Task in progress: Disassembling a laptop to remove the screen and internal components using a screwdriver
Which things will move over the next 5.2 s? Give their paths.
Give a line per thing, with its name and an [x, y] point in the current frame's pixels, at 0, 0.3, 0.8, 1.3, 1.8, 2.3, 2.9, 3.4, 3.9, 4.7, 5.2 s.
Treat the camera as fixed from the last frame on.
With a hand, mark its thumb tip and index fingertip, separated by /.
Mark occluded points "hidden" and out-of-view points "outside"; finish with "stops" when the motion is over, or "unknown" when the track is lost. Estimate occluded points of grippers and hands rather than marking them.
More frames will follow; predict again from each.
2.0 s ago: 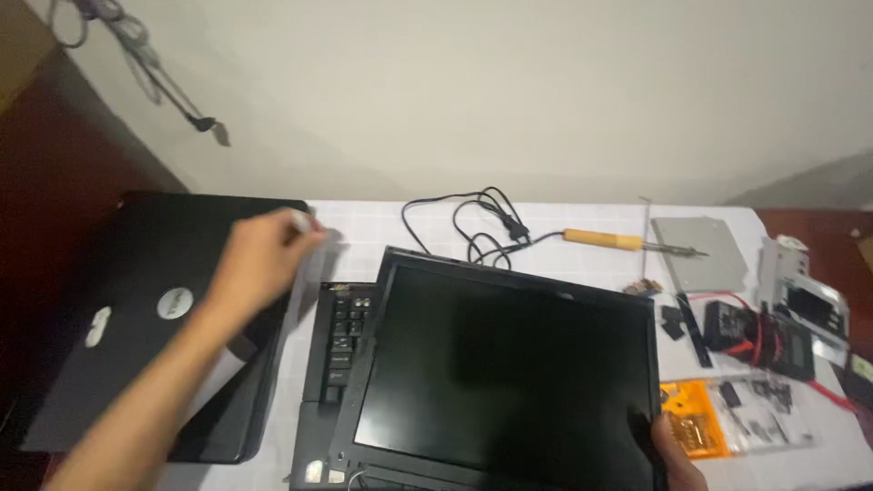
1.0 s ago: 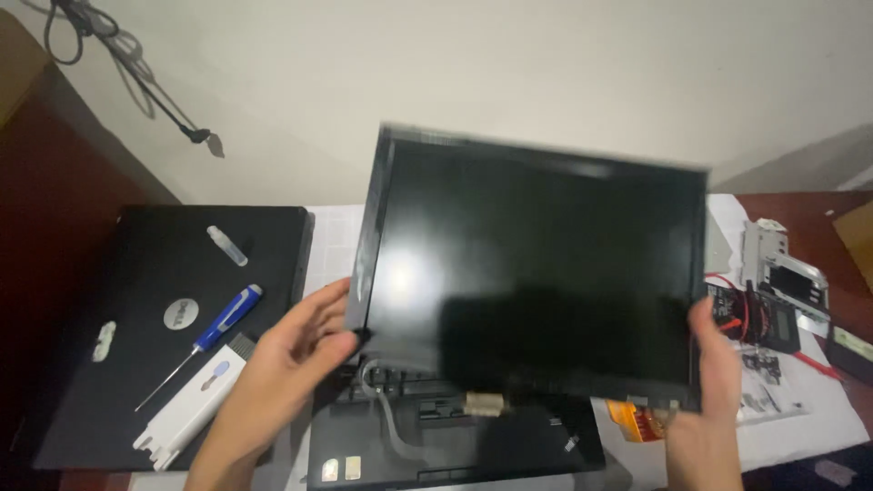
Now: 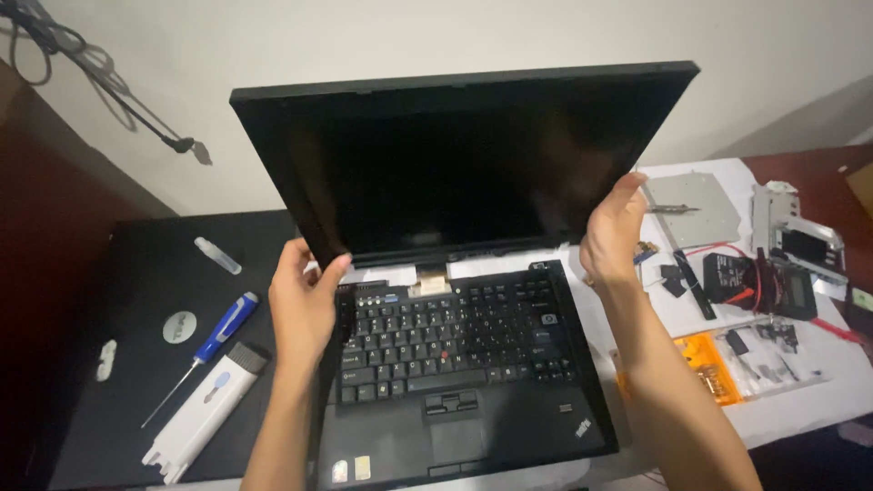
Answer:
black ThinkPad screen lid: [461, 170] [469, 179] [451, 208] [451, 217] [443, 225] [436, 221] [431, 206] [434, 206] [435, 210] [435, 202] [438, 198]
left hand: [347, 260]/[326, 246] [350, 255]/[326, 248] [335, 261]/[313, 256] [337, 270]/[311, 252] [340, 278]/[312, 252] [344, 286]/[326, 271] [336, 289]/[317, 279] [337, 291]/[319, 280] [335, 293]/[315, 282] [338, 285]/[321, 270] [342, 284]/[320, 266]
right hand: [643, 186]/[603, 173] [641, 200]/[609, 179] [630, 212]/[597, 182] [635, 210]/[604, 174] [636, 220]/[602, 188] [623, 219]/[586, 204] [618, 218]/[587, 211] [624, 221]/[581, 230] [622, 223]/[579, 233] [613, 218]/[579, 221] [610, 217]/[578, 218]

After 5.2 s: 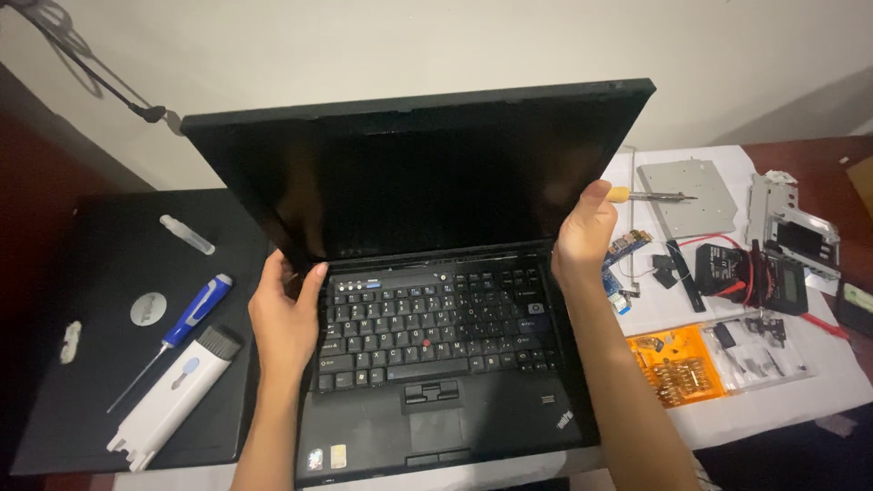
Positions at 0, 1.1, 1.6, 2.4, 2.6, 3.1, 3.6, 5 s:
black ThinkPad screen lid: [426, 175] [423, 187] [422, 207] [444, 303] [440, 320] [440, 358] [441, 350] [440, 349]
left hand: [320, 263]/[297, 244] [315, 274]/[292, 258] [263, 267]/[268, 262] [308, 273]/[303, 273] [306, 281]/[306, 272] [307, 299]/[292, 276] [319, 287]/[295, 276] [325, 306]/[291, 285]
right hand: [605, 200]/[572, 200] [621, 216]/[586, 206] [627, 217]/[591, 206] [649, 232]/[562, 229] [612, 243]/[568, 246] [564, 299]/[577, 255] [566, 299]/[583, 252] [560, 292]/[566, 256]

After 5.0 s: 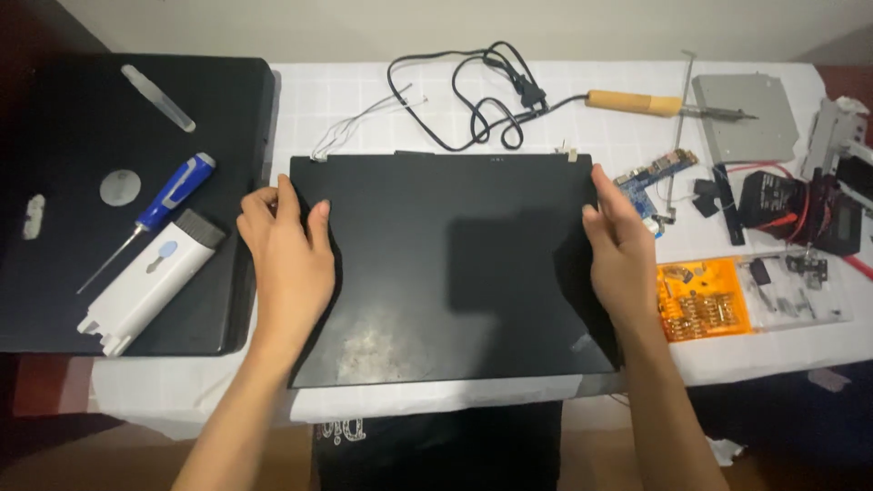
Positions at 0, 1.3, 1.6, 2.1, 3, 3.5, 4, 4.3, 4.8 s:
small clear spray bottle: [158, 98] [158, 98] [158, 98] [337, 122] [721, 215] [726, 219] stops
blue-handled screwdriver: [153, 215] [173, 197] [165, 205] [199, 162] [657, 231] [649, 252] stops
white cleaning brush tool: [151, 282] [180, 243] [189, 231] [226, 189] [633, 161] [642, 179] stops
left hand: [322, 206]/[283, 180] [234, 255]/[163, 194] [238, 242]/[163, 205] [275, 204]/[212, 189] [614, 245]/[667, 220] [564, 194]/[571, 158] [408, 154]/[376, 136] [356, 201]/[331, 155] [115, 315]/[8, 313]
right hand: [589, 211]/[601, 169] [241, 162]/[241, 120] [142, 125]/[161, 56] [329, 148]/[334, 150] [694, 228]/[715, 216] [682, 226]/[728, 200] [755, 249]/[832, 219] [622, 250]/[621, 226] [487, 239]/[475, 215]

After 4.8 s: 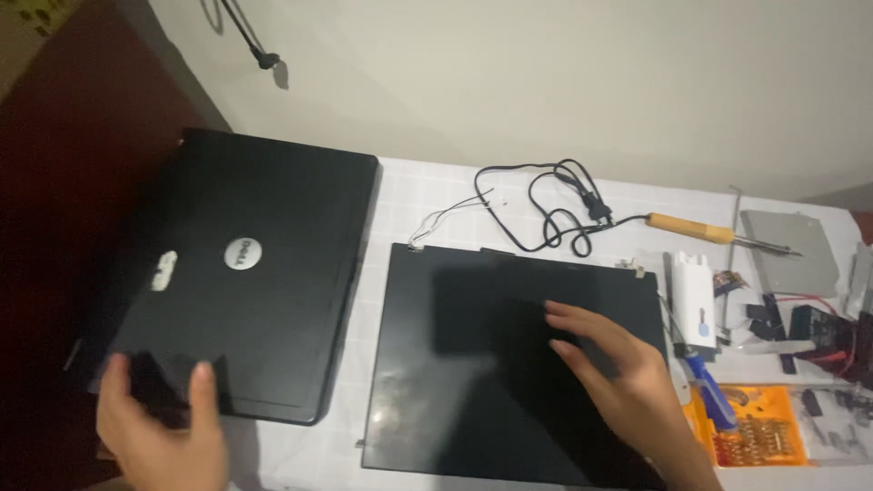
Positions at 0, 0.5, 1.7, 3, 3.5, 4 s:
black Dell laptop: [235, 262] [240, 262] [249, 275] [523, 361] [497, 364] [500, 369]
left hand: [199, 371]/[110, 360] [121, 388]/[70, 402] [48, 359]/[9, 334] [436, 249]/[423, 227] [404, 253]/[392, 232] [410, 262]/[401, 232]
right hand: [555, 345]/[545, 320] [371, 149]/[373, 149] [408, 143]/[420, 201] [680, 429]/[662, 415] [663, 409]/[649, 387] [667, 405]/[697, 372]

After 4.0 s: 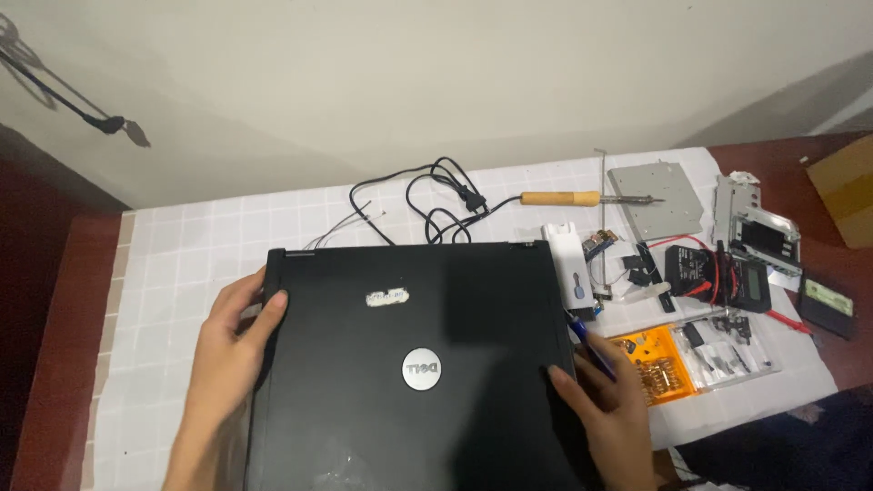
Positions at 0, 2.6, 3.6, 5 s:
black Dell laptop: [420, 371] [126, 389] [89, 378] [425, 373]
right hand: [556, 371]/[586, 331] [113, 241]/[115, 243] [122, 215]/[129, 235] [541, 325]/[540, 294]

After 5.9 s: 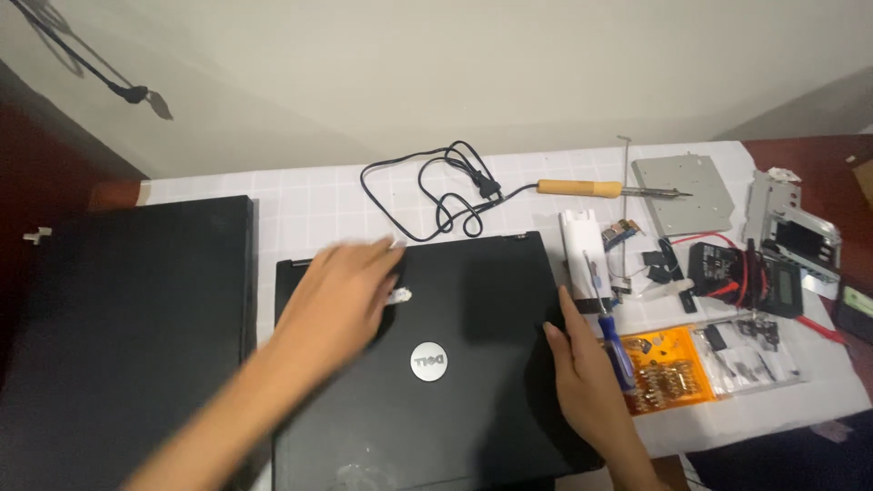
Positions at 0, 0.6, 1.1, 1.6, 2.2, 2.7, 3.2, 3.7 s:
black Dell laptop: [430, 366] [430, 363] [431, 364] [432, 346] stops
left hand: [387, 279]/[389, 264] [333, 276]/[312, 241] [326, 359]/[268, 304] [322, 343]/[275, 295] outside/[398, 392] outside/[396, 401] stops
right hand: [550, 329]/[562, 287] [551, 338]/[563, 296] [558, 340]/[565, 297] [557, 321]/[562, 283] [575, 344]/[562, 306] [640, 339]/[573, 289] [622, 346]/[569, 300] [599, 339]/[572, 297]

